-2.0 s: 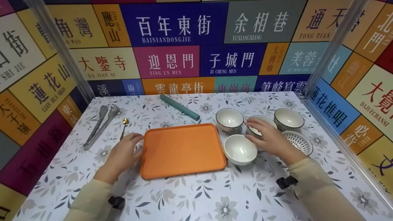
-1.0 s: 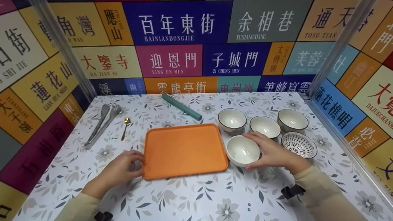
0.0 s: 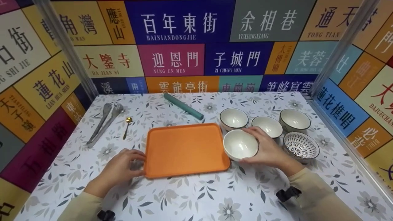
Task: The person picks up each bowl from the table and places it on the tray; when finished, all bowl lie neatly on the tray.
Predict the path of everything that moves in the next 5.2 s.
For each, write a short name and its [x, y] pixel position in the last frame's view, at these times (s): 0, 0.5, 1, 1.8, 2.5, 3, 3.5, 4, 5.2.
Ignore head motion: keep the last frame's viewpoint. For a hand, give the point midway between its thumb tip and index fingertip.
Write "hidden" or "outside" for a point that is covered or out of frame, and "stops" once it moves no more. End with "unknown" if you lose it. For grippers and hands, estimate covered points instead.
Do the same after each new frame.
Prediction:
plain white bowl: [240, 145] [220, 142] [197, 138] [164, 131] [157, 128] stops
right hand: [245, 142] [224, 139] [202, 135] [170, 127] [162, 123] [161, 125] [165, 126] [183, 128] [232, 117]

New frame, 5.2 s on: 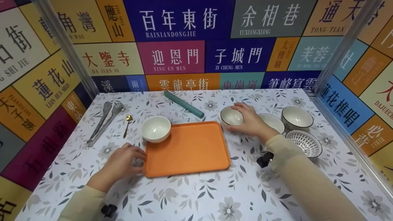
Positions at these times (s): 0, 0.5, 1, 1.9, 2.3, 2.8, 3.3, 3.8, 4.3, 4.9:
dark-rimmed cream bowl: [234, 117] [234, 117] [234, 117] [232, 119] [222, 128] [206, 141] [186, 152] [167, 157] [159, 160] [159, 159]
right hand: [233, 115] [235, 113] [238, 114] [235, 116] [226, 125] [209, 137] [190, 148] [172, 153] [164, 155] [164, 154]

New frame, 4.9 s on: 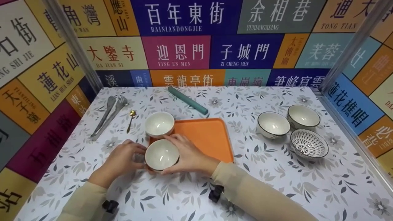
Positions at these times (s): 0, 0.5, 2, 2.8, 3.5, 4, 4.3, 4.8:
dark-rimmed cream bowl: [273, 125] [273, 125] [273, 125] [273, 124] [271, 123] [264, 121] [254, 123] [231, 126]
right hand: [167, 150] [191, 143] [268, 121] [277, 121] [275, 119] [267, 117] [257, 120] [234, 123]

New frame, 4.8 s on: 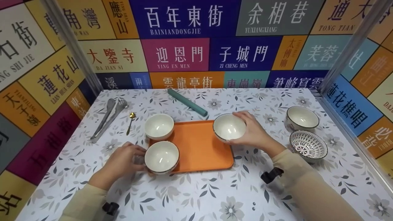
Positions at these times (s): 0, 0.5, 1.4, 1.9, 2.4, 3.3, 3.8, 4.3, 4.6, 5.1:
dark-rimmed cream bowl: [230, 128] [206, 133] [190, 134] stops
right hand: [233, 125] [210, 130] [194, 130] [192, 131] [202, 132] [255, 134] [277, 134] [302, 135] [311, 139] [312, 145]

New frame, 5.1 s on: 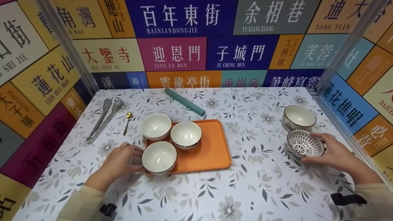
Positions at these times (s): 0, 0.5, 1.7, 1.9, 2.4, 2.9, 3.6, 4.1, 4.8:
black-and-white patterned bowl: [306, 144] [305, 144] [259, 145] [249, 146] [229, 150] [218, 152] stops
right hand: [309, 143] [309, 140] [264, 142] [254, 143] [235, 147] [223, 148] [222, 149] [238, 140] [283, 118]

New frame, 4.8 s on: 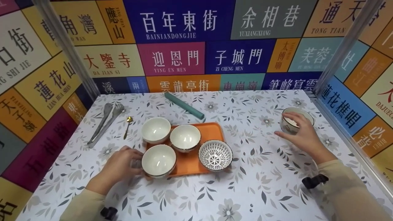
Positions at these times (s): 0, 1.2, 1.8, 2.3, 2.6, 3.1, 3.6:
dark-rimmed cream bowl: [297, 120] [297, 119] [285, 122] [260, 123] [244, 124] [223, 124] [215, 125]
right hand: [281, 121] [302, 115] [289, 117] [265, 119] [249, 120] [228, 120] [221, 121]

